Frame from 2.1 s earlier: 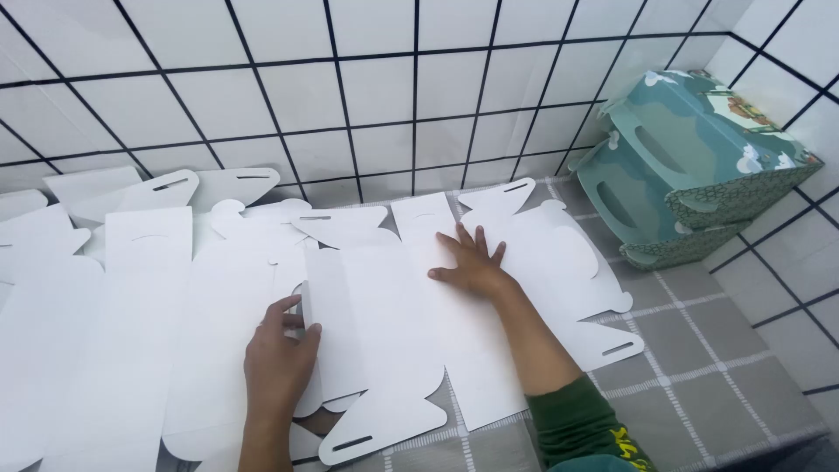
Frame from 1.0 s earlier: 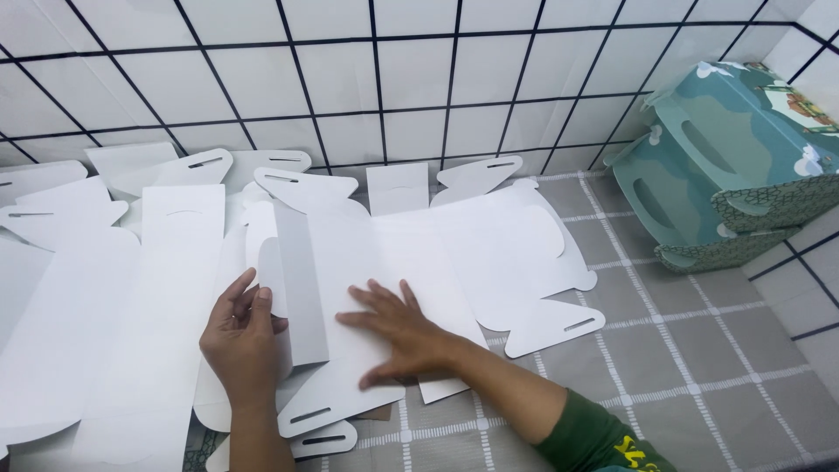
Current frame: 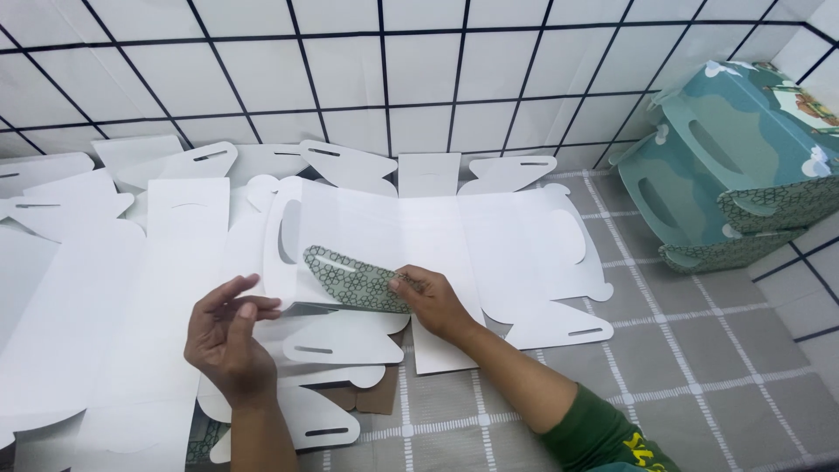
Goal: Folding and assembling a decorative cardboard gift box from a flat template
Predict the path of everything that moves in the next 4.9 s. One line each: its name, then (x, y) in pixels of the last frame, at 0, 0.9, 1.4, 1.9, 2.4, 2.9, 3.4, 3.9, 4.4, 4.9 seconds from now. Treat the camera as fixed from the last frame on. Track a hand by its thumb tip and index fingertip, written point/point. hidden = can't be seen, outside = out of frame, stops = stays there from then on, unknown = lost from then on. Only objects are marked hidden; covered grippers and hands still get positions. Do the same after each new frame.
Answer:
teal and white cardboard gift box template: (426, 256) (408, 253) (404, 255) (402, 252) (410, 253) (394, 240) (392, 259) (389, 259) (362, 256) (354, 246)
left hand: (249, 308)/(243, 283) (294, 310)/(244, 256) (271, 308)/(230, 265) (261, 312)/(234, 269) (266, 312)/(225, 264) (255, 314)/(229, 278) (263, 312)/(233, 273) (255, 315)/(237, 257) (304, 334)/(277, 254) (309, 298)/(217, 257)
right hand: (392, 280)/(389, 293) (361, 349)/(340, 310) (536, 235)/(553, 218) (554, 222)/(566, 194) (580, 208)/(591, 182) (564, 189)/(570, 166) (526, 230)/(525, 212) (521, 199)/(465, 186) (423, 349)/(398, 244) (396, 322)/(358, 298)

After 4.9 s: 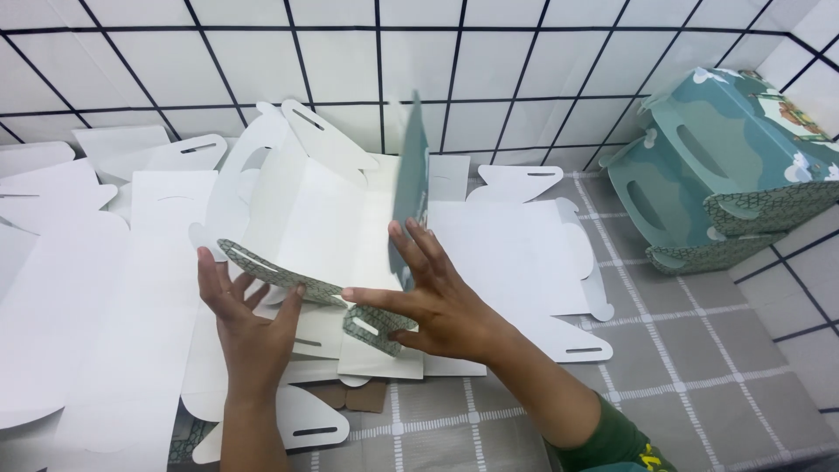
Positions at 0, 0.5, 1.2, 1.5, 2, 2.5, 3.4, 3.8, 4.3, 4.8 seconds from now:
teal and white cardboard gift box template: (347, 243) (359, 245) (376, 236) (387, 232) (381, 234) (368, 234) (368, 237) (367, 234) (363, 235) (361, 242)
left hand: (300, 295)/(207, 252) (372, 372)/(385, 334) (368, 296)/(361, 311) (372, 280)/(357, 281) (371, 276)/(356, 277) (376, 279)/(370, 276) (360, 294)/(367, 282) (338, 293)/(339, 271) (258, 318)/(265, 282) (398, 307)/(393, 297)
right hand: (388, 320)/(352, 296) (418, 278)/(437, 280) (468, 276)/(466, 269) (502, 267)/(490, 260) (513, 271)/(505, 265) (423, 274)/(420, 268) (424, 266)/(394, 236) (434, 270)/(397, 253) (427, 286)/(401, 275) (433, 288)/(387, 256)

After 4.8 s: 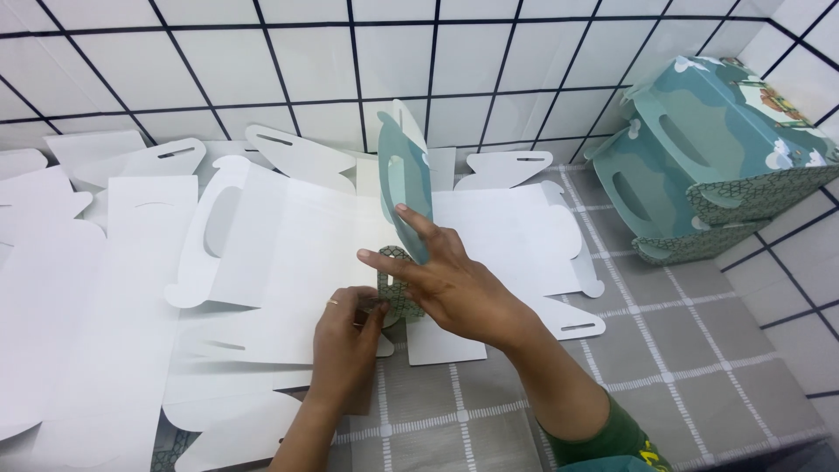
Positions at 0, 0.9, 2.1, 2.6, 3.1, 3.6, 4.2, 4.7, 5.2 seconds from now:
teal and white cardboard gift box template: (341, 243) (326, 254) (408, 270) (408, 261) (418, 275) (417, 282) (376, 267) (356, 270) (330, 269)
left hand: (382, 308)/(377, 297) (332, 350)/(332, 357) (299, 290)/(299, 296) (353, 343)/(299, 259) (327, 303)/(301, 253) (349, 310)/(307, 253) (343, 393)/(292, 274) (315, 329)/(274, 290) (197, 346)/(149, 289)
right hand: (415, 287)/(367, 257) (475, 231)/(469, 168) (495, 226)/(485, 228) (511, 214)/(488, 215) (513, 192)/(472, 235) (491, 280)/(481, 263) (371, 296)/(377, 274) (454, 211)/(472, 179) (474, 245)/(466, 226)

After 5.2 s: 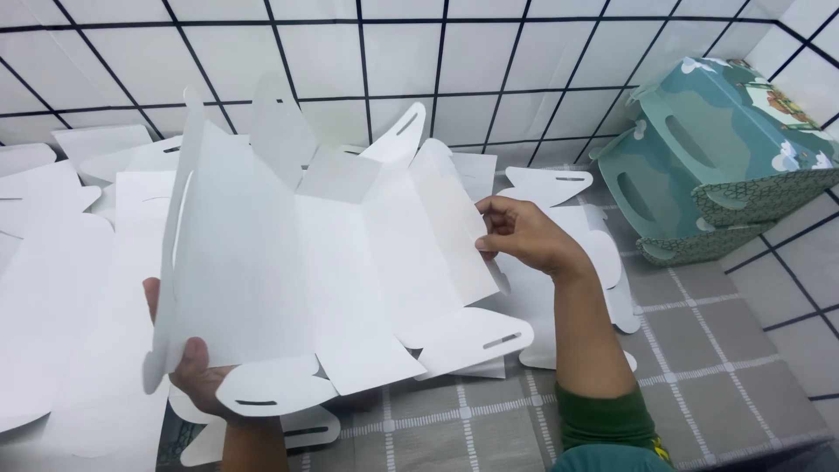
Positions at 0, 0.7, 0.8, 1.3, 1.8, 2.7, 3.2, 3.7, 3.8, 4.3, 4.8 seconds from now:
teal and white cardboard gift box template: (334, 269) (383, 299) (385, 303) (355, 261) (292, 253) (398, 239) (399, 239) (404, 243) (405, 242) (393, 237) (395, 242)
left hand: (203, 344)/(156, 288) (225, 303)/(235, 257) (245, 300)/(239, 262) (151, 325)/(175, 294) (207, 318)/(134, 329) (377, 312)/(361, 287) (371, 309)/(346, 302) (377, 314)/(379, 303) (375, 312)/(382, 298) (372, 311)/(368, 303) (377, 304)/(380, 287)
right hand: (477, 246)/(469, 227) (505, 210)/(496, 179) (497, 222)/(483, 201) (511, 184)/(502, 150) (435, 339)/(394, 276) (402, 316)/(410, 325) (402, 313)/(390, 299) (386, 333)/(382, 309) (387, 334)/(378, 305) (441, 298)/(399, 241) (395, 291)/(379, 283)

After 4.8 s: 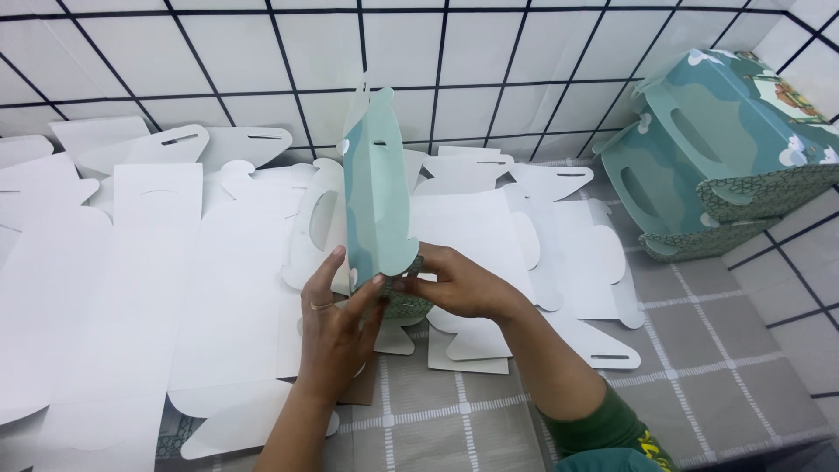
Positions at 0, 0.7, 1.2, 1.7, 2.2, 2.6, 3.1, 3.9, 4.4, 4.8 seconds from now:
teal and white cardboard gift box template: (396, 233) (402, 242) (411, 241) (390, 227) (375, 217) (371, 211) (385, 211) stops
left hand: (377, 296)/(380, 278) (375, 296)/(361, 299) (375, 297)/(352, 284) (376, 295)/(349, 256) (367, 294)/(323, 248) (369, 288)/(321, 246) (391, 315)/(335, 237) (392, 296)/(334, 239) (392, 298)/(333, 260) (389, 300)/(338, 260)
right hand: (396, 282)/(379, 275) (448, 274)/(431, 244) (532, 229)/(527, 193) (462, 285)/(437, 195) (409, 275)/(385, 236) (410, 268)/(423, 272) (395, 258)/(410, 262) (379, 273)/(391, 271) (388, 272)/(389, 267) (386, 260)/(395, 250)

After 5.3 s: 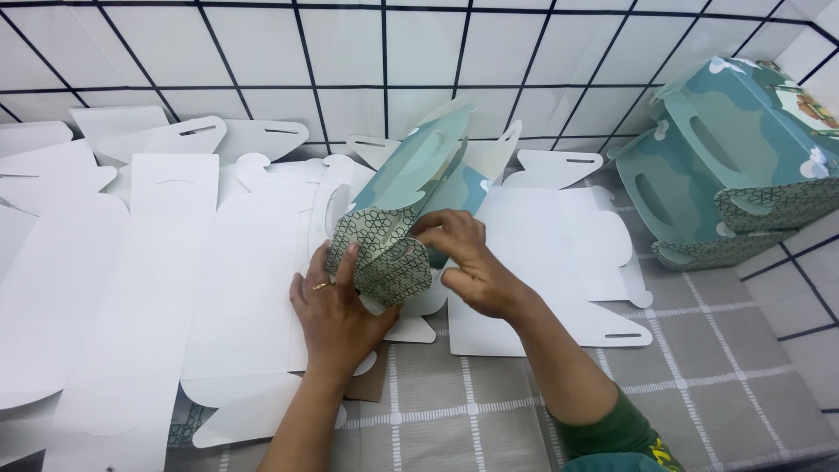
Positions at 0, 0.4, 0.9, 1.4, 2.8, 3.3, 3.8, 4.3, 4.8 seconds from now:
teal and white cardboard gift box template: (400, 210) (406, 210) (417, 209) (410, 216) (360, 224) (384, 264) (363, 212) (392, 209) (392, 211)
left hand: (396, 304)/(353, 243) (392, 306)/(353, 249) (391, 301)/(355, 247) (403, 299)/(356, 254) (236, 291)/(255, 232) (288, 293)/(296, 240) (361, 281)/(352, 242) (345, 274)/(338, 241) (361, 281)/(380, 244)
right hand: (448, 277)/(413, 257) (432, 239)/(424, 236) (428, 262)/(444, 258) (396, 283)/(410, 284) (581, 278)/(481, 166) (483, 292)/(469, 225) (415, 274)/(424, 276) (412, 277)/(414, 261) (424, 306)/(426, 291)

